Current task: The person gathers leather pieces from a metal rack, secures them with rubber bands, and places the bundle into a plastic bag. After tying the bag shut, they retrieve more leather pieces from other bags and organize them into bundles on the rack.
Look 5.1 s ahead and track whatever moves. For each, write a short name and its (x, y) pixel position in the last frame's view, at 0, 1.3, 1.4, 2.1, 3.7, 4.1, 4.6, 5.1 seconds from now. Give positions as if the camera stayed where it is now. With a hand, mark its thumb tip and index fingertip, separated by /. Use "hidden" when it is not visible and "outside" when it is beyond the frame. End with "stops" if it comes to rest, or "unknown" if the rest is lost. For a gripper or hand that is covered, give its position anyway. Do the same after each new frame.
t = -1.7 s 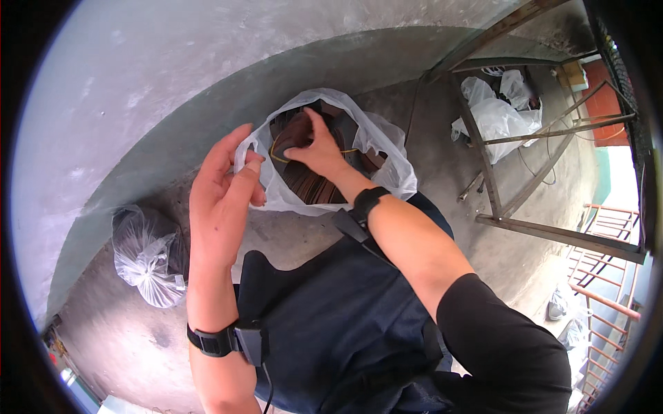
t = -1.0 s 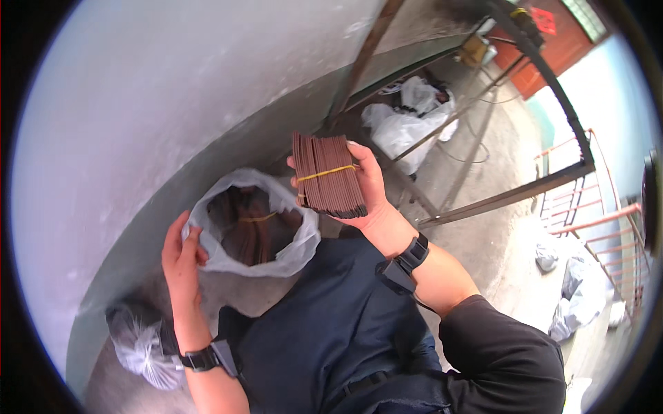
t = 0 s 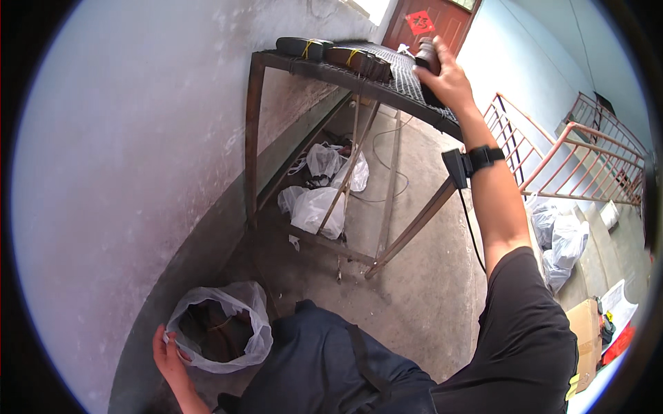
left hand: (169, 339)/(161, 326) (217, 366)/(203, 345) (215, 367)/(201, 346) (186, 368)/(178, 353) (191, 370)/(189, 366) (174, 365)/(180, 365) (167, 355)/(165, 341) (196, 352)/(193, 337)
right hand: (418, 70)/(440, 41) (259, 299)/(248, 280) (258, 307)/(246, 290) (219, 321)/(212, 294) (230, 359)/(219, 348) (234, 362)/(222, 360) (220, 314)/(216, 303) (241, 371)/(217, 361)

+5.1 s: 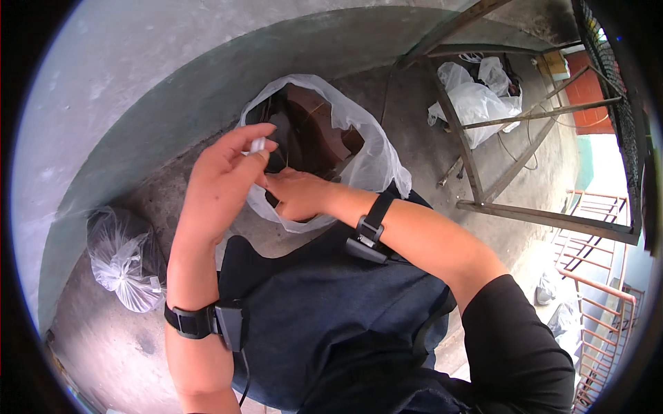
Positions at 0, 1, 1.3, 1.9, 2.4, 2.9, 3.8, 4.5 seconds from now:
open white plastic bag: (323, 150) (316, 161) (319, 159) (311, 158) (319, 154) stops
left hand: (259, 154)/(269, 129) (277, 158)/(270, 124) (280, 165)/(275, 130) (273, 185)/(265, 143) (268, 327)/(265, 314) outside/(230, 401) (639, 151)/(629, 103) unknown
right hand: (281, 206)/(259, 174) (348, 173)/(333, 151) (353, 147)/(339, 127) (386, 158)/(371, 142) (482, 305)/(475, 300) (506, 396)/(498, 390) (528, 355)/(521, 351) (598, 249)/(592, 246)

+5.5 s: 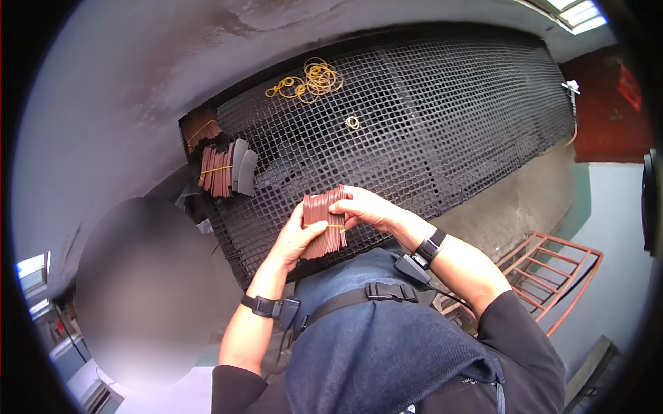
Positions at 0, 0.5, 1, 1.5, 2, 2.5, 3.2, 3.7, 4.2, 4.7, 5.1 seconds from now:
banded bundle of brown leather strips: (324, 223) (310, 220) (287, 229) (284, 232) (284, 232) (283, 232) (285, 231) (286, 228) (298, 221) (290, 221) (287, 230)
left hand: (325, 222)/(314, 198) (308, 212)/(303, 197) (280, 222)/(280, 202) (277, 225)/(277, 204) (283, 227)/(270, 198) (282, 227)/(265, 199) (279, 228)/(256, 196) (277, 217)/(265, 193) (293, 234)/(280, 195) (281, 216)/(279, 194) (274, 214)/(276, 193)
right hand: (332, 207)/(325, 204) (310, 204)/(309, 197) (294, 210)/(292, 202) (292, 212)/(290, 204) (289, 218)/(289, 202) (288, 220)/(288, 192) (289, 218)/(284, 198) (291, 210)/(291, 202) (295, 203)/(293, 198) (294, 213)/(297, 194) (290, 239)/(287, 219)

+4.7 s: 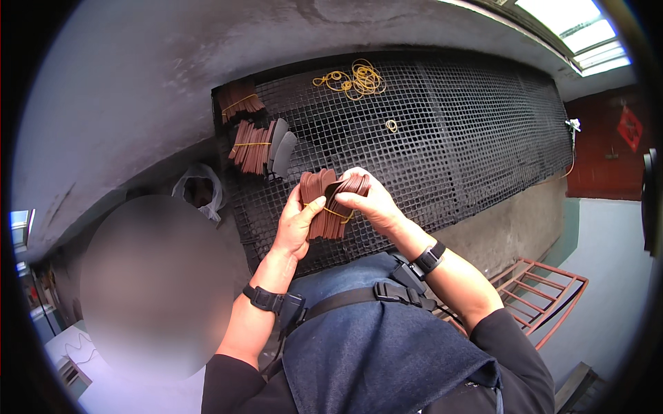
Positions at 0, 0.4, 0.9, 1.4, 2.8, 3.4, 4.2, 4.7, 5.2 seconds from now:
banded bundle of brown leather strips: (330, 205) (327, 213) (339, 219) (359, 207) (330, 90) stops
loose stack of brown leather strips: hidden hidden hidden (325, 243) (312, 212) (367, 205) (387, 223) (400, 227) (415, 223)
wide banded bundle of reddish-brown leather pieces: (253, 146) (253, 146) (253, 146) (253, 146) (253, 146) (253, 146) (255, 137) (280, 105) (283, 82)
loose curved gray leather pieces: (283, 148) (283, 148) (283, 148) (283, 148) (283, 148) (283, 148) (276, 136) (302, 103) (307, 82)
left hand: (322, 199)/(318, 178) (316, 196)/(314, 177) (331, 239)/(318, 183) (318, 268)/(320, 203) (312, 236)/(306, 186) (282, 174)/(250, 143) (273, 151)/(242, 126) (301, 117)/(264, 98) (300, 96)/(270, 72)
right hand: (340, 196)/(342, 179) (335, 221)/(330, 202) (345, 202)/(331, 199) (356, 182)/(352, 181) (308, 211)/(301, 207) (361, 205)/(357, 200) (384, 221)/(379, 216) (398, 224)/(392, 218) (415, 219)/(408, 215)

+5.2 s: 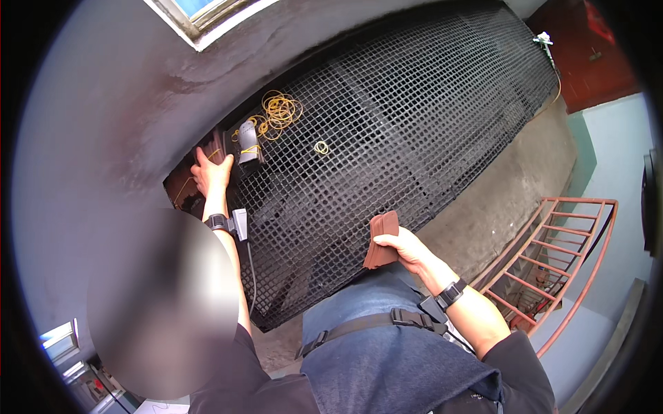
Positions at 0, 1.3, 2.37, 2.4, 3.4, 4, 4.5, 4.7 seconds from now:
loose stack of brown leather strips: (382, 239) (364, 242) (354, 245) stops
wide banded bundle of reddish-brown leather pieces: (212, 151) (219, 155) (219, 155) (219, 155) (227, 206) (252, 214) (260, 212) (260, 212)
left hand: (234, 155)/(199, 145) (195, 196)/(171, 190) (229, 177)/(198, 159) (233, 172)/(199, 155) (212, 226)/(238, 197) (237, 238)/(264, 218) (246, 240)/(289, 230) (261, 239)/(270, 237)
right hand: (378, 237)/(374, 231) (356, 242)/(354, 235) (347, 244)/(346, 238) unknown

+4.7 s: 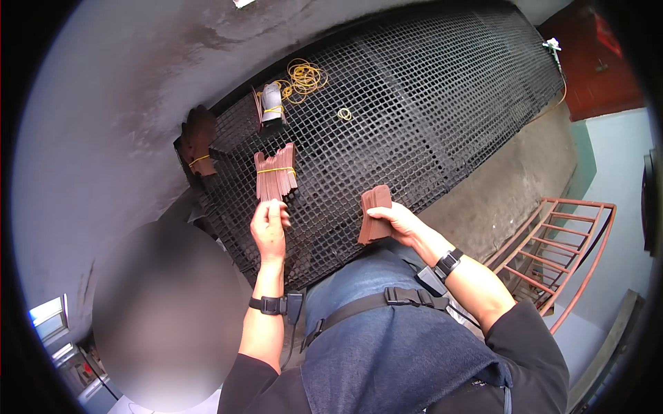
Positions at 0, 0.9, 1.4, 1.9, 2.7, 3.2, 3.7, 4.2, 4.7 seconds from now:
banded bundle of brown leather strips: (271, 105) (271, 105) (271, 105) (273, 99) (259, 118) (259, 118) (268, 112) (274, 110) (274, 110)
loose stack of brown leather strips: (375, 214) (385, 215) (373, 210) (399, 218) (389, 213) (388, 216) stops
wide banded bundle of reddish-brown leather pieces: (276, 173) (240, 164) (217, 165) stops
loose curved gray leather pieces: (257, 108) (257, 108) (257, 108) (257, 108) (235, 118) (230, 119) (237, 111) (242, 111) (223, 120)
left hand: (275, 200)/(283, 201) (262, 171)/(234, 154) (298, 164)/(287, 139) (281, 122)/(264, 100) (236, 133)/(235, 127) (240, 139)/(243, 130) (261, 133)/(245, 117) (260, 128)/(247, 120) (228, 123)/(228, 121)
right hand: (370, 210)/(365, 207) (381, 212)/(377, 206) (369, 209)/(366, 202) (394, 214)/(392, 208) (382, 210)/(380, 204) unknown

